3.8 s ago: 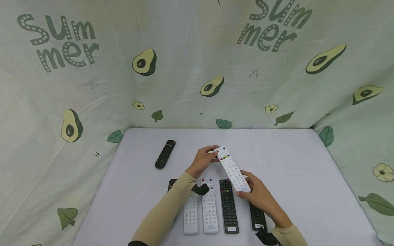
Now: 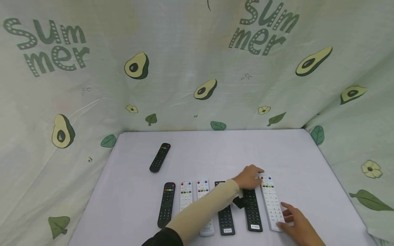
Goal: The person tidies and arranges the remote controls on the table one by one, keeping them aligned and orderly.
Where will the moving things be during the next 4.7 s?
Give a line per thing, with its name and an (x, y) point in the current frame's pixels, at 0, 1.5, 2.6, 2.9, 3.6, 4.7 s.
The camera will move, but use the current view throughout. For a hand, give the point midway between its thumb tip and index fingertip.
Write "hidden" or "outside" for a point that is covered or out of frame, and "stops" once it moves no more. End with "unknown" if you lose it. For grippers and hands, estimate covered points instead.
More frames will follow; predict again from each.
left hand: (266, 178) (184, 150) (149, 161) (151, 164) (153, 166) (152, 169)
right hand: (284, 219) (250, 175) (204, 162) (196, 158) (187, 155) (171, 150)

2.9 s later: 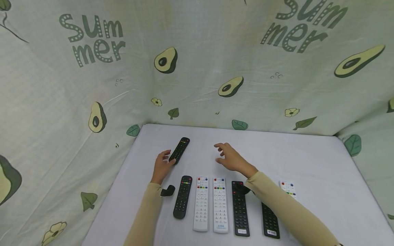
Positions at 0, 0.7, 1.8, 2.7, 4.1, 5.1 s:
rounded black remote control: (179, 151) (179, 150) (181, 151) (186, 152) (227, 155) (262, 174)
left hand: (172, 157) (174, 159) (173, 161) (179, 161) (221, 166) (255, 185)
right hand: (217, 154) (208, 151) (192, 145) (196, 144) (240, 144) (279, 160)

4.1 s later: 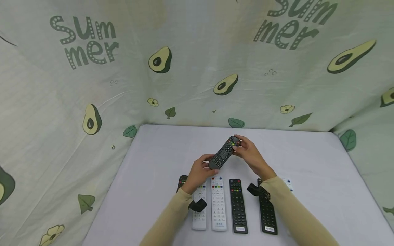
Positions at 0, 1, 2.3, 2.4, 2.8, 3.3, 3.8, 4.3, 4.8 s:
rounded black remote control: (224, 153) (259, 170) (294, 185) (296, 186) (301, 191) (307, 194) (311, 198) (314, 200) (318, 203)
left hand: (218, 164) (252, 182) (289, 198) (291, 199) (297, 205) (304, 211) (309, 215) (315, 219) unknown
right hand: (236, 142) (274, 157) (311, 171) (312, 171) (316, 173) (319, 176) (319, 177) (320, 177) (320, 180)

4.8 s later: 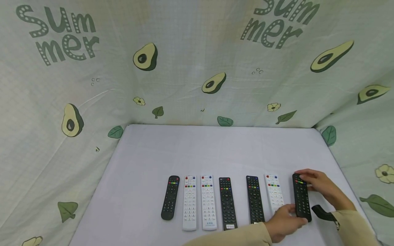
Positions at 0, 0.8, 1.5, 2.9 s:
right hand: (304, 176) (303, 178) (301, 181) (304, 167)

